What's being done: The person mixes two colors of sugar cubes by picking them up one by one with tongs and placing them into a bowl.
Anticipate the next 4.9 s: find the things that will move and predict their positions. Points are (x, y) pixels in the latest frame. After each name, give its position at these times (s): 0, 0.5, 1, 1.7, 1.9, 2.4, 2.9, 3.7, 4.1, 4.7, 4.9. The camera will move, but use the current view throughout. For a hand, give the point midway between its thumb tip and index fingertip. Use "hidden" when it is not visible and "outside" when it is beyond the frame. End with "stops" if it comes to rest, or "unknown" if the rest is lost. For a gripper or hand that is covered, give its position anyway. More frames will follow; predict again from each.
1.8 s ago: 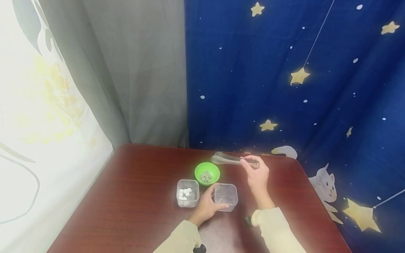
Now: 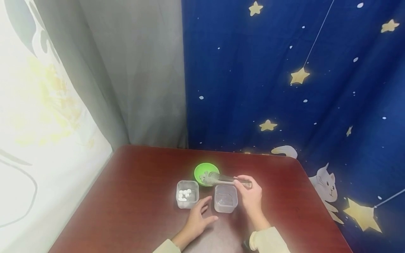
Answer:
metal tongs: (227, 181) (222, 185) (217, 189) (210, 193) (209, 193) (202, 192) (198, 191) stops
left hand: (210, 208) (202, 210) (186, 212) (170, 204) (170, 201) (174, 196) (179, 193) (182, 191) stops
right hand: (233, 180) (228, 184) (223, 187) (216, 190) (215, 189) (206, 189) (200, 188) stops

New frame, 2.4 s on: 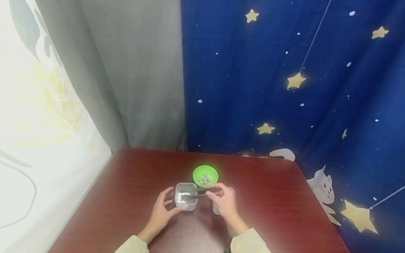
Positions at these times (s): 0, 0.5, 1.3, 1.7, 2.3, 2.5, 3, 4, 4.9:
metal tongs: (201, 194) (197, 193) (196, 192) (195, 191) (196, 192) (197, 191) (203, 185) (215, 169) (216, 170)
white sugar cube: hidden hidden hidden hidden hidden hidden (187, 185) (198, 169) (199, 180)
left hand: (173, 198) (178, 195) (181, 193) stops
right hand: (204, 190) (199, 189) (198, 191) (197, 190) (198, 190) (199, 189) (204, 182) (219, 169) (220, 171)

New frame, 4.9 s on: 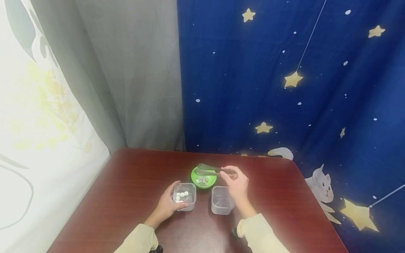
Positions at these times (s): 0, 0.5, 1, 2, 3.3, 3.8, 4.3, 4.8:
metal tongs: (215, 171) (204, 180) (194, 188) (192, 188) (202, 180) (207, 173) (213, 167) (222, 162)
white sugar cube: hidden hidden hidden hidden (184, 183) (187, 175) (193, 167) (202, 160)
right hand: (218, 171) (206, 181) (195, 187) (193, 186) (205, 178) (211, 172) (218, 167) (227, 162)

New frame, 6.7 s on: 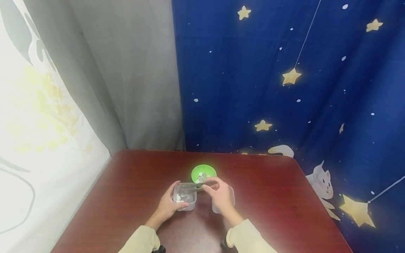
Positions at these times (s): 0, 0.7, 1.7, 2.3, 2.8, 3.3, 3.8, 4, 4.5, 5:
metal tongs: (197, 187) (193, 191) (192, 189) (192, 190) (193, 191) (193, 192) (192, 192) (192, 191) (195, 187) (203, 179)
white sugar cube: hidden hidden hidden hidden hidden hidden hidden hidden (177, 192) (182, 179)
right hand: (200, 184) (193, 189) (192, 188) (192, 188) (192, 189) (191, 192) (191, 193) (191, 192) (196, 187) (204, 180)

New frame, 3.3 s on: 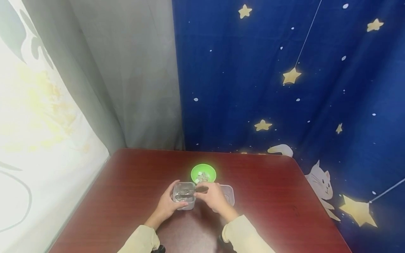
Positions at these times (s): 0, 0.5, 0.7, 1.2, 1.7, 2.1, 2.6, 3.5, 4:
metal tongs: (193, 192) (192, 191) (192, 191) (195, 187) (202, 179) (208, 173) (218, 162) (226, 163) (214, 173)
white sugar cube: hidden hidden hidden (176, 191) (182, 179) (187, 171) (197, 158) (196, 177) (196, 177)
right hand: (191, 192) (190, 192) (191, 192) (196, 187) (204, 179) (212, 174) (223, 165) (229, 166) (218, 175)

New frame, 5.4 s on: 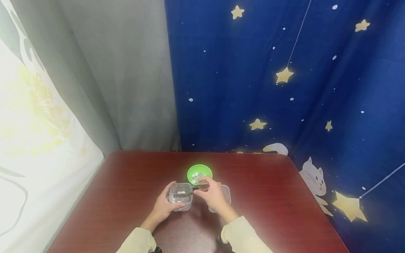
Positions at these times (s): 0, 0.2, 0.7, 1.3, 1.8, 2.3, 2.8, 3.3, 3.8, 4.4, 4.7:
metal tongs: (190, 192) (191, 192) (190, 191) (189, 191) (191, 188) (197, 182) (201, 175) (207, 166) (216, 159) (217, 158) (215, 163)
white sugar cube: hidden hidden hidden hidden hidden (179, 183) (183, 174) (187, 164) (196, 154) (197, 154) (195, 177)
right hand: (192, 188) (190, 189) (188, 189) (189, 191) (193, 187) (198, 182) (205, 175) (211, 168) (219, 161) (221, 161) (218, 165)

